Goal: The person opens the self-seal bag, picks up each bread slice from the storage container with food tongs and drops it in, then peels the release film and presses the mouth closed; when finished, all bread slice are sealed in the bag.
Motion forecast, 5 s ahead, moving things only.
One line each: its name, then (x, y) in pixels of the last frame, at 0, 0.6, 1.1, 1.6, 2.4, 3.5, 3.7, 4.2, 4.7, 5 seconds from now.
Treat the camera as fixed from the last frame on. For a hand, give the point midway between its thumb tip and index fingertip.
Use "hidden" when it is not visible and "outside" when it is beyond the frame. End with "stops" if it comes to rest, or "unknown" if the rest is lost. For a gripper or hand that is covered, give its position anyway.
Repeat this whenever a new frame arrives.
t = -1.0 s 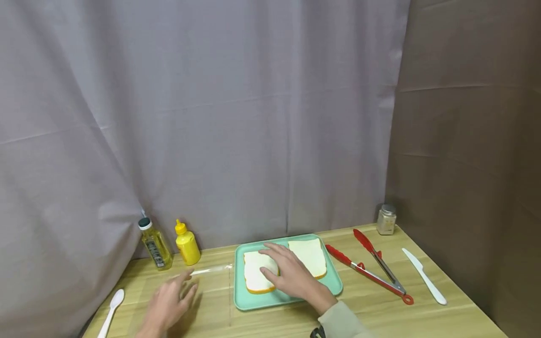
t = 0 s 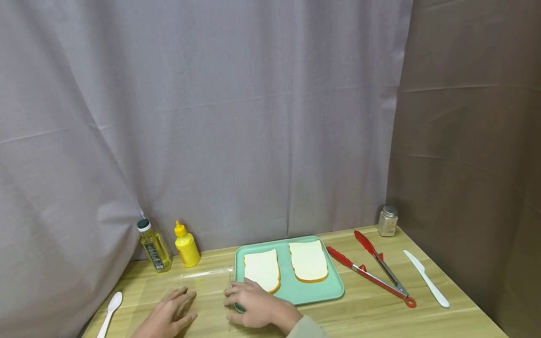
left hand: (208, 303) (208, 304) (201, 297) (200, 295) (203, 305) (192, 287) stops
right hand: (234, 309) (232, 306) (232, 303) (227, 302) (227, 305) (232, 299) (231, 299) (254, 284) (308, 262) (352, 250)

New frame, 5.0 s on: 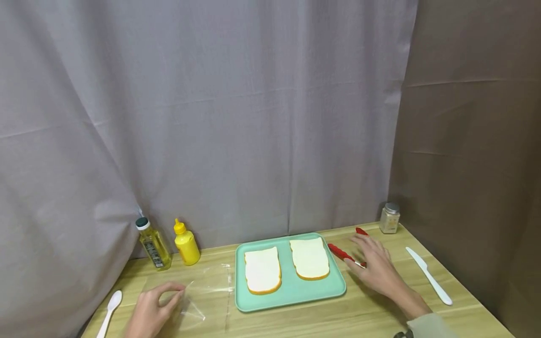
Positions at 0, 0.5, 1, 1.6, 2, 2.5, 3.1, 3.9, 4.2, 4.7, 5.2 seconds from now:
red and steel food tongs: (359, 259) (359, 259) (380, 271) (364, 268) (351, 281) (340, 280) (333, 280) (322, 270) (319, 274) (328, 275) (330, 277)
right hand: (354, 248) (384, 258) (383, 270) (370, 264) (358, 274) (355, 280) (349, 280) (342, 273) (338, 283) (343, 276) (344, 277)

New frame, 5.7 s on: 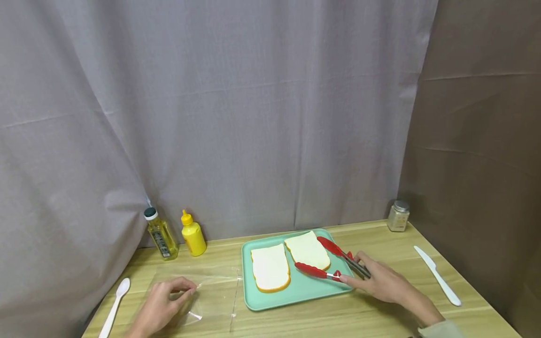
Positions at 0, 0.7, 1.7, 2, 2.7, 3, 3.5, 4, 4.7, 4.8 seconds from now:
red and steel food tongs: (349, 272) (346, 277) (349, 274) (354, 270) (344, 263) (329, 264) (308, 274) (297, 278) (286, 277) (285, 277)
white bread slice: (308, 252) (308, 252) (309, 252) (311, 250) (295, 247) (278, 253) (256, 270) (245, 277) (236, 277) (234, 277)
left hand: (207, 288) (207, 289) (204, 282) (205, 278) (208, 272) stops
right hand: (355, 271) (352, 276) (355, 274) (360, 272) (349, 263) (335, 265) (314, 273) (305, 277) (294, 275) (293, 275)

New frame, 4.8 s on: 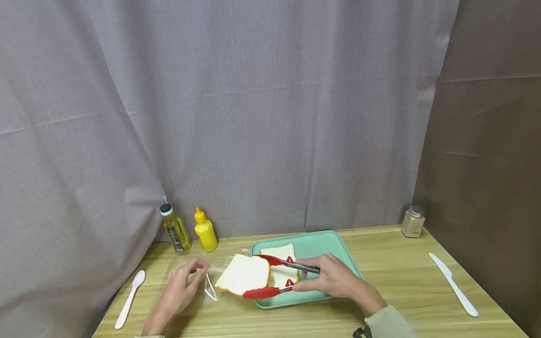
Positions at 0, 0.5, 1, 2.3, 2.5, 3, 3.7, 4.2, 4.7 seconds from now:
red and steel food tongs: (294, 277) (289, 277) (282, 278) (264, 283) (260, 282) (251, 282) (248, 283) (243, 283) (243, 284)
white bread slice: (243, 275) (238, 278) (234, 278) (220, 281) (217, 280) (210, 280) stops
right hand: (302, 275) (298, 278) (292, 279) (274, 284) (270, 284) (260, 282) (256, 282) (252, 281) (251, 282)

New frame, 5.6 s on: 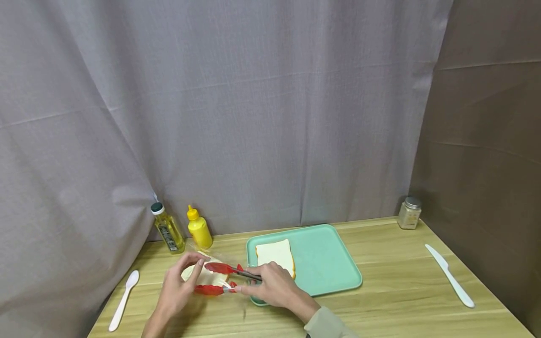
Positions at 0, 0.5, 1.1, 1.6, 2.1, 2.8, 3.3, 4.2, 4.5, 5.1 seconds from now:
red and steel food tongs: (238, 281) (240, 278) (261, 286) (267, 283) (289, 283) (311, 275) (319, 278) (315, 273) (325, 269) (330, 265)
white bread slice: (276, 259) (276, 259) (276, 259) (276, 259) (276, 259) (276, 262) (280, 256) (281, 256) (284, 257) (285, 255)
right hand: (249, 278) (252, 275) (275, 291) (273, 285) (295, 283) (318, 276) (326, 280) (320, 273) (330, 267) (336, 266)

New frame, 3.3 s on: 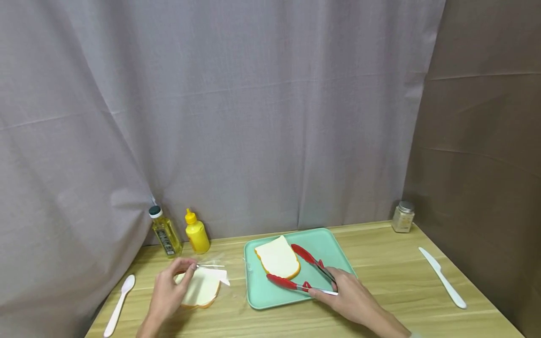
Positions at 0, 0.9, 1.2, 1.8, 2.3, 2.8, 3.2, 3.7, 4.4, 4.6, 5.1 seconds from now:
red and steel food tongs: (316, 280) (312, 275) (323, 272) (327, 268) (325, 270) (321, 275) (315, 281) (313, 279) (303, 283) (301, 284) (296, 281)
white bread slice: (278, 258) (279, 258) (283, 260) (284, 257) (279, 260) (272, 267) (266, 279) (265, 275) (255, 281) (254, 283) (249, 280)
right hand: (324, 283) (318, 275) (327, 269) (333, 268) (332, 268) (329, 270) (324, 276) (322, 274) (311, 278) (310, 279) (304, 276)

